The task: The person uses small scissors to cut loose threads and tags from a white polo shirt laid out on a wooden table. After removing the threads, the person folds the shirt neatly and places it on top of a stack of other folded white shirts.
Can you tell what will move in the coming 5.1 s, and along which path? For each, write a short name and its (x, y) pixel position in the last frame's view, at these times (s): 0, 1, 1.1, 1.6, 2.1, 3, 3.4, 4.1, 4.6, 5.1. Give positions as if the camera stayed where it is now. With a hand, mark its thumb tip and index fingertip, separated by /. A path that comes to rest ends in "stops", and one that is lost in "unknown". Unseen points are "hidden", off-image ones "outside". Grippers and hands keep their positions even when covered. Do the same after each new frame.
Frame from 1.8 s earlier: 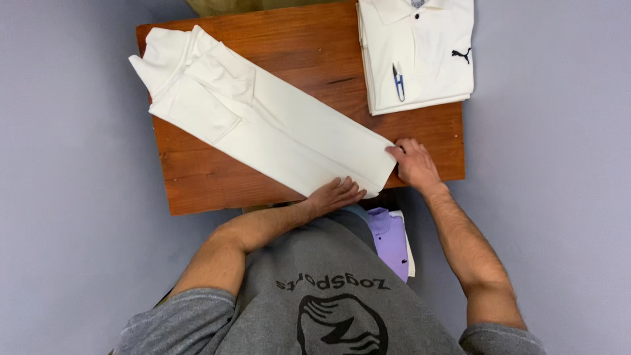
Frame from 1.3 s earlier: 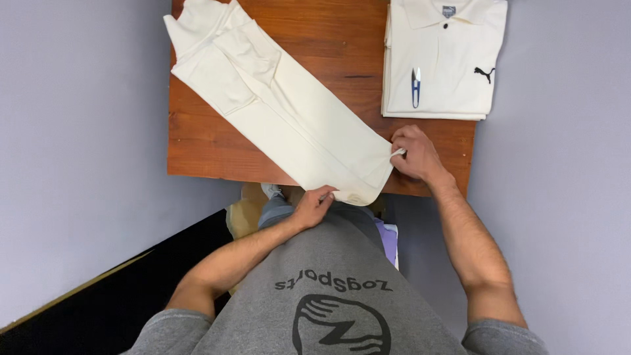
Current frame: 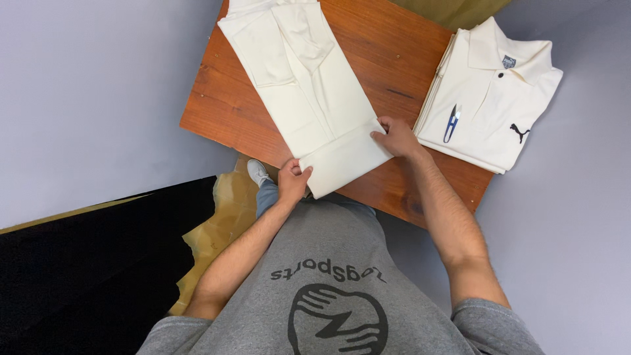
white polo shirt: (308, 94) (307, 91) (308, 92) (304, 95) (303, 101) (292, 78) (285, 75) (302, 70) (303, 102) (318, 111)
left hand: (317, 165)/(311, 160) (322, 181)/(313, 179) (323, 182)/(319, 182) (319, 187)/(334, 169) (287, 150)/(295, 152) (257, 81)/(263, 85) (244, 69)/(231, 60) (255, 48)/(256, 41) (285, 58)/(293, 54) (283, 100)/(275, 97)
right hand: (369, 135)/(369, 128) (385, 138)/(388, 125) (385, 138)/(388, 126) (365, 172)/(371, 145) (367, 137)/(368, 131) (317, 49)/(322, 45) (325, 49)/(337, 34) (265, 72)/(272, 58) (345, 79)/(347, 75) (350, 129)/(362, 128)

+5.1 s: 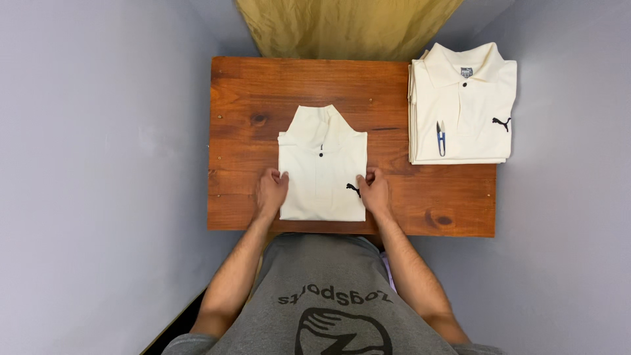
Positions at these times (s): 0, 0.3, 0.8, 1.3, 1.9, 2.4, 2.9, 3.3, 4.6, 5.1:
left hand: (290, 174)/(282, 174) (289, 200)/(287, 205) (282, 171)/(279, 167) (291, 143)/(290, 137) (307, 125)/(307, 113) (331, 118)/(315, 125) (327, 137)/(316, 126) (299, 128)/(301, 115) (296, 134)/(299, 133) (296, 129)/(296, 129)
right hand: (356, 176)/(365, 171) (358, 198)/(363, 197) (359, 186)/(363, 171) (360, 147)/(362, 142) (350, 130)/(340, 114) (337, 127)/(337, 124) (342, 125)/(343, 123) (345, 130)/(346, 128) (351, 131)/(353, 136) (357, 131)/(358, 132)

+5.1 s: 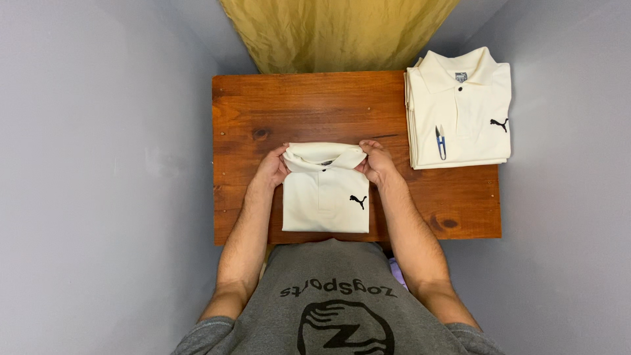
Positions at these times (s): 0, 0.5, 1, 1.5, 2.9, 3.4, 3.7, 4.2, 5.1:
left hand: (297, 138)/(297, 139) (294, 144)/(291, 135) (293, 138)/(290, 132) (295, 147)/(289, 137) (361, 160)/(359, 150) (360, 153)/(359, 148) (356, 156)/(358, 148) (287, 140)/(285, 138) (301, 145)/(294, 134)
right hand: (357, 137)/(358, 138) (353, 157)/(359, 142) (348, 160)/(352, 158) (348, 163)/(356, 149) (353, 145)/(335, 143) (353, 141)/(344, 143) (349, 142)/(345, 142) (319, 135)/(316, 129) (299, 137)/(289, 135)

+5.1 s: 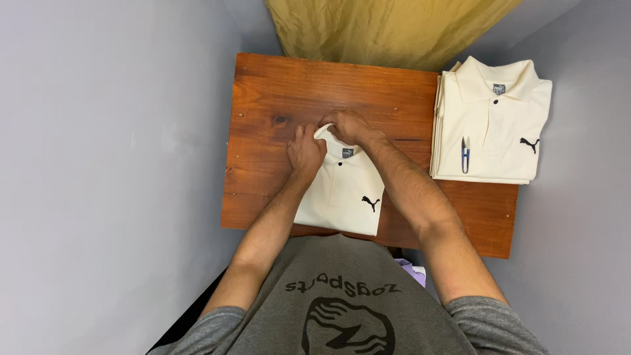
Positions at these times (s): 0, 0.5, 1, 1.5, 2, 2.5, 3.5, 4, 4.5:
small blue thread scissors: (465, 155) (465, 155) (465, 155) (465, 155) (465, 155) (466, 153) (413, 204) (418, 207) (414, 212)
left hand: (322, 139)/(315, 128) (333, 139)/(318, 137) (329, 159)/(322, 163) (334, 160)/(341, 156) (300, 162)/(287, 152) (305, 176)/(298, 171) (307, 185)/(300, 183) (302, 186)/(298, 186) (312, 176)/(301, 178)
right hand: (321, 132)/(310, 127) (317, 127)/(314, 120) (353, 146)/(354, 137) (353, 163)/(349, 158) (374, 180)/(388, 169) (460, 160)/(478, 152) (409, 215)/(411, 209) (410, 215)/(420, 203) (370, 185)/(377, 189)

